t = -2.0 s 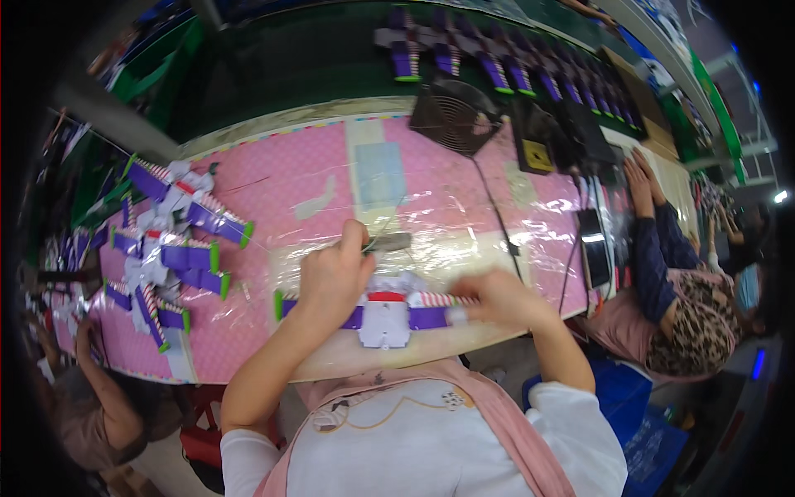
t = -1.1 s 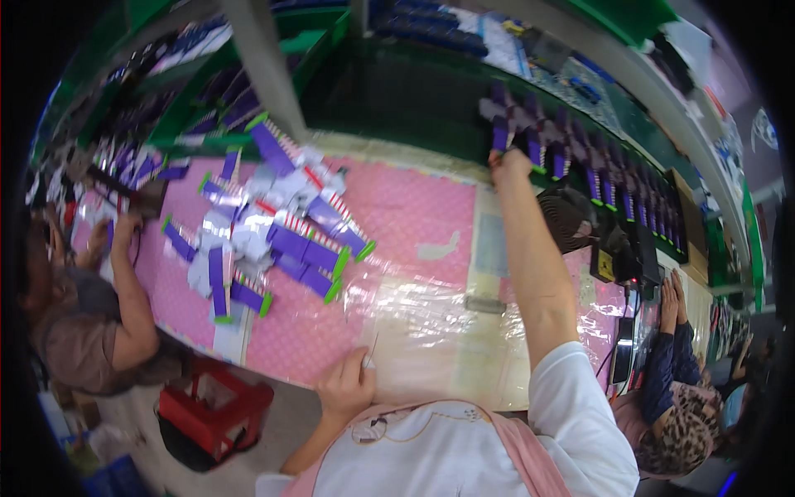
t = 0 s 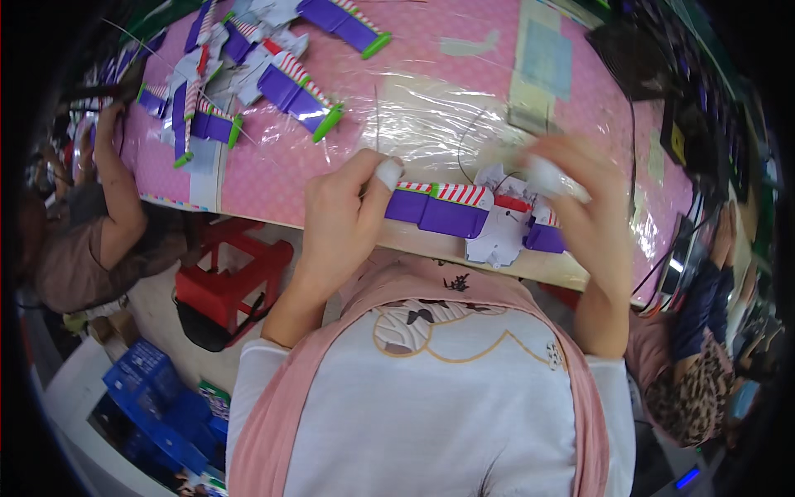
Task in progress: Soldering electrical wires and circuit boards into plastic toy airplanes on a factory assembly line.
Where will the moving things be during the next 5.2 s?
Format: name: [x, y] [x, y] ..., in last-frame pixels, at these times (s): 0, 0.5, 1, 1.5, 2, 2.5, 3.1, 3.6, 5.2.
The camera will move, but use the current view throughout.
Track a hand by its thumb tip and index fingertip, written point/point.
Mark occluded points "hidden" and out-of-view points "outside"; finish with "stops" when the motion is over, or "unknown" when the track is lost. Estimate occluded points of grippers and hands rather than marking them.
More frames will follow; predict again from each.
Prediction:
thin silver solder wire: [378, 143] [399, 138] [421, 134] [468, 147] [465, 148] [484, 151] [497, 174] hidden [481, 123]
small green and tan circuit board: hidden [527, 160] [464, 132] [493, 151] [496, 150] [500, 154] [512, 159] [508, 150] [520, 150]
left hand: [388, 171]/[388, 161] [493, 157]/[499, 137] [473, 152]/[471, 131] [468, 167]/[466, 151] [471, 170]/[469, 157] [467, 179]/[471, 161] [487, 183]/[495, 172] [478, 171]/[499, 149] [495, 160]/[492, 147]
right hand: [539, 175]/[538, 150] [497, 235]/[488, 224] [535, 168]/[524, 159] [501, 169]/[498, 168] [501, 165]/[498, 166] [504, 171]/[500, 167] [508, 174]/[507, 169] [520, 154]/[507, 173] [530, 163]/[524, 162]

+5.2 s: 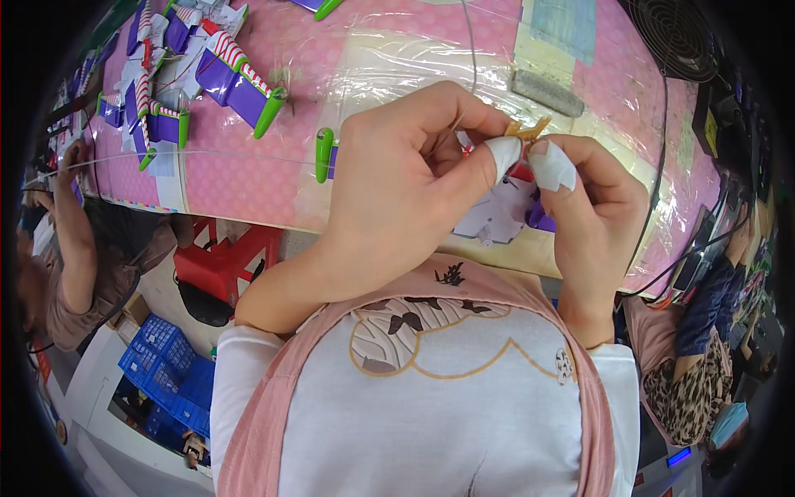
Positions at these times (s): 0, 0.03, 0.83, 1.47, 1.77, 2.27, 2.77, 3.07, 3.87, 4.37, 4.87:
black soldering iron: hidden hidden hidden hidden hidden hidden [744, 171] [746, 175] [626, 155] stops
thin silver solder wire: [472, 93] [475, 93] [511, 116] [562, 206] [559, 141] [553, 134] hidden hidden [464, 110] [466, 104] [452, 109]
small green and tan circuit board: [527, 130] [527, 131] [540, 139] [528, 117] [525, 90] [534, 86] stops
left hand: [491, 145]/[487, 126] [491, 146]/[487, 127] [503, 152]/[510, 134] [520, 158]/[536, 151] [501, 122]/[500, 107] [504, 135]/[520, 121] [468, 104]/[494, 90] [421, 112]/[453, 90] [440, 116]/[436, 111] [438, 117]/[438, 108] [441, 121]/[433, 115]
right hand: [539, 151]/[531, 145] [539, 150]/[532, 145] [552, 154]/[541, 147] [553, 130]/[547, 142] [536, 66]/[559, 69] [557, 142]/[543, 124] [744, 160]/[730, 144] [747, 194]/[736, 167] [647, 158]/[638, 176] stops

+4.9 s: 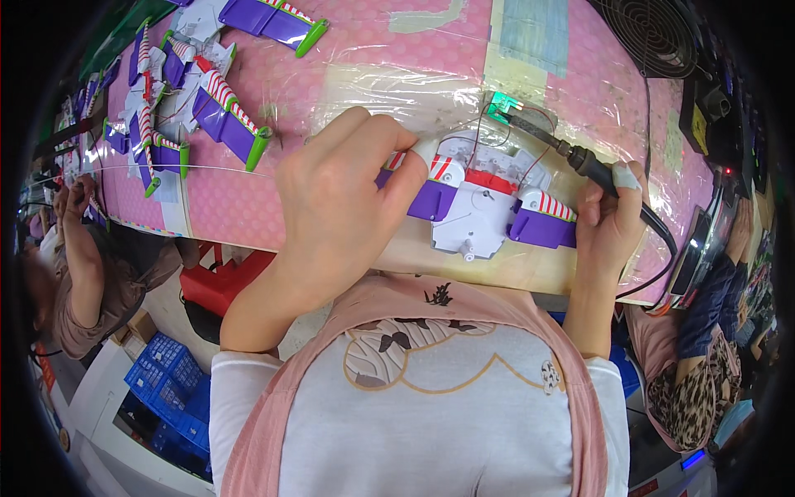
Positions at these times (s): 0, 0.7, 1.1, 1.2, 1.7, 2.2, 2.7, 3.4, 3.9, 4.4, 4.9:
purple and white toy airplane: [481, 203] [481, 203] [483, 215] [503, 242] hidden hidden hidden hidden hidden hidden hidden
purple and white toy airplane: [193, 84] [193, 84] [193, 84] [193, 84] [193, 84] [202, 120] [483, 220] stops
black soldering iron: [590, 165] [774, 217] hidden hidden hidden hidden hidden hidden hidden hidden hidden
thin silver solder wire: [420, 139] [385, 96] hidden hidden hidden hidden [294, 121] hidden hidden [429, 149] [411, 159]
small green and tan circuit board: [503, 107] [503, 107] [503, 107] [557, 129] hidden hidden hidden hidden hidden hidden hidden
small green and tan circuit board: hidden hidden hidden hidden hidden hidden hidden [513, 140] [490, 166] [457, 160] [460, 171]
left hand: [411, 151]/[402, 147] [425, 104]/[417, 85] [463, 118]/[455, 81] [411, 171]/[410, 143] [253, 204]/[306, 188] [336, 204]/[351, 166] [332, 152]/[336, 119] [391, 131]/[380, 109] [470, 193]/[478, 164] [441, 178]/[431, 156] [437, 197]/[433, 176]
right hand: [624, 165]/[618, 189] [754, 182]/[746, 186] [550, 266]/[552, 234] [560, 303]/[552, 280] outside [433, 21]/[395, 66] [524, 153]/[516, 129] [493, 236]/[488, 227] [505, 188]/[502, 171] [496, 193]/[493, 180] [478, 195]/[480, 192]

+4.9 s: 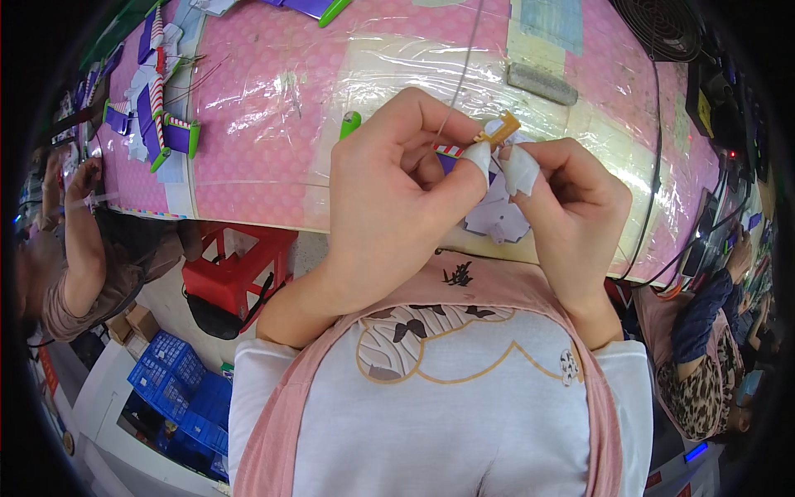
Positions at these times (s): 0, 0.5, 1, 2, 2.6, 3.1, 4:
thin silver solder wire: [447, 118] [466, 119] [520, 162] [526, 195] [497, 130] [471, 83] [498, 89]
small green and tan circuit board: [498, 129] [504, 133] [531, 151] [526, 122] [536, 120] [515, 105] [550, 112]
left hand: [474, 157]/[469, 136] [473, 165]/[468, 145] [493, 178]/[504, 166] [489, 151]/[527, 131] [504, 128]/[499, 108] [495, 119]/[484, 100] [524, 127]/[516, 107]
right hand: [512, 158]/[512, 156] [514, 156]/[509, 151] [532, 163]/[522, 153] [545, 123]/[523, 149] [584, 188]/[587, 183] [641, 188]/[637, 170] [563, 134]/[547, 133]

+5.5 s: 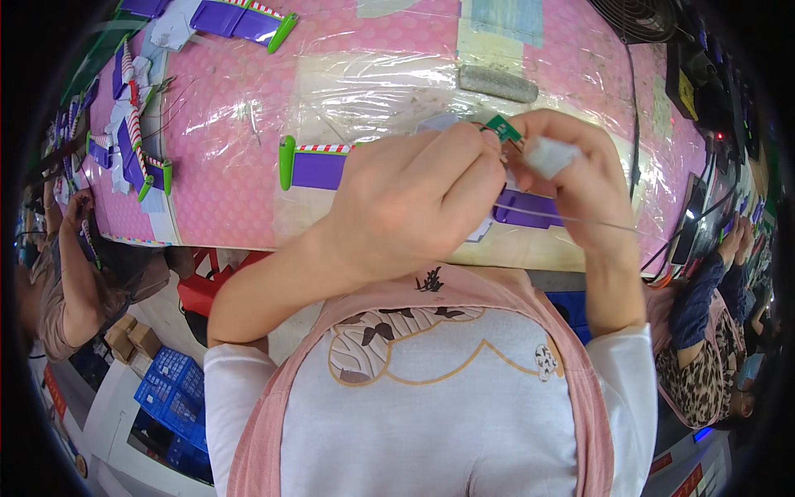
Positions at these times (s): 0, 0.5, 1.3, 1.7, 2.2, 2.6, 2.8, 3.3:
black soldering iron: hidden hidden [593, 132] [580, 123] [586, 129] [585, 131] [716, 159] [721, 113]
thin silver solder wire: [497, 205] [486, 135] [412, 112] [410, 121] [414, 122] [411, 123] [363, 109] hidden
small green and tan circuit board: [501, 129] [476, 88] [481, 83] stops
left hand: [471, 168]/[494, 149] [472, 117]/[459, 99] [383, 129]/[384, 122] [387, 134]/[388, 127] [396, 141]/[391, 136] [394, 137]/[388, 132] [360, 110]/[352, 102] [442, 99]/[439, 71]
right hand: [527, 133]/[508, 146] [487, 49]/[511, 56] [631, 140]/[613, 138] [613, 121]/[596, 127] [617, 127]/[601, 134] [625, 129]/[606, 133] [730, 177]/[714, 166] [592, 175]/[582, 147]

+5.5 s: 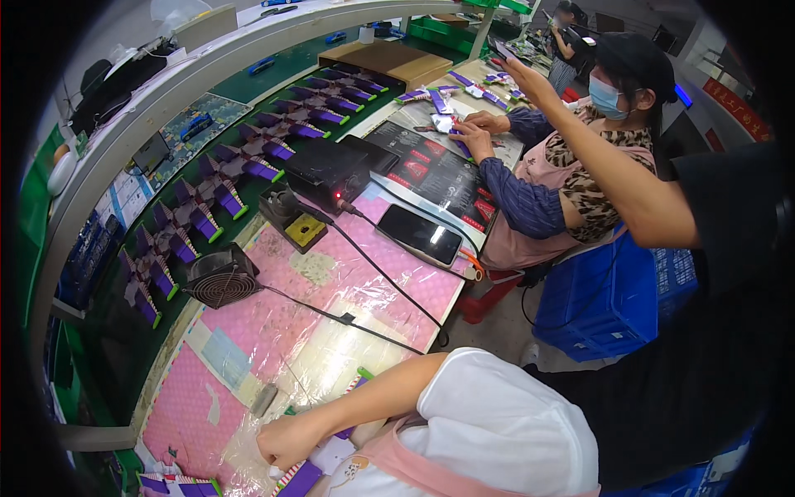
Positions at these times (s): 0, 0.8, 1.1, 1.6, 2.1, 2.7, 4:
thin silver solder wire: hidden [274, 443] [262, 457] hidden hidden hidden [303, 488]
left hand: outside [285, 451]/[278, 440] [276, 460]/[273, 452] [268, 463]/[259, 456] [250, 457]/[244, 452] [276, 450]/[264, 446] [318, 464]/[308, 459]
right hand: [280, 470]/[284, 463] [302, 456]/[295, 452] [293, 451]/[287, 446] [282, 452]/[275, 448] [270, 442]/[263, 440] [290, 440]/[284, 437] [244, 455]/[238, 460]

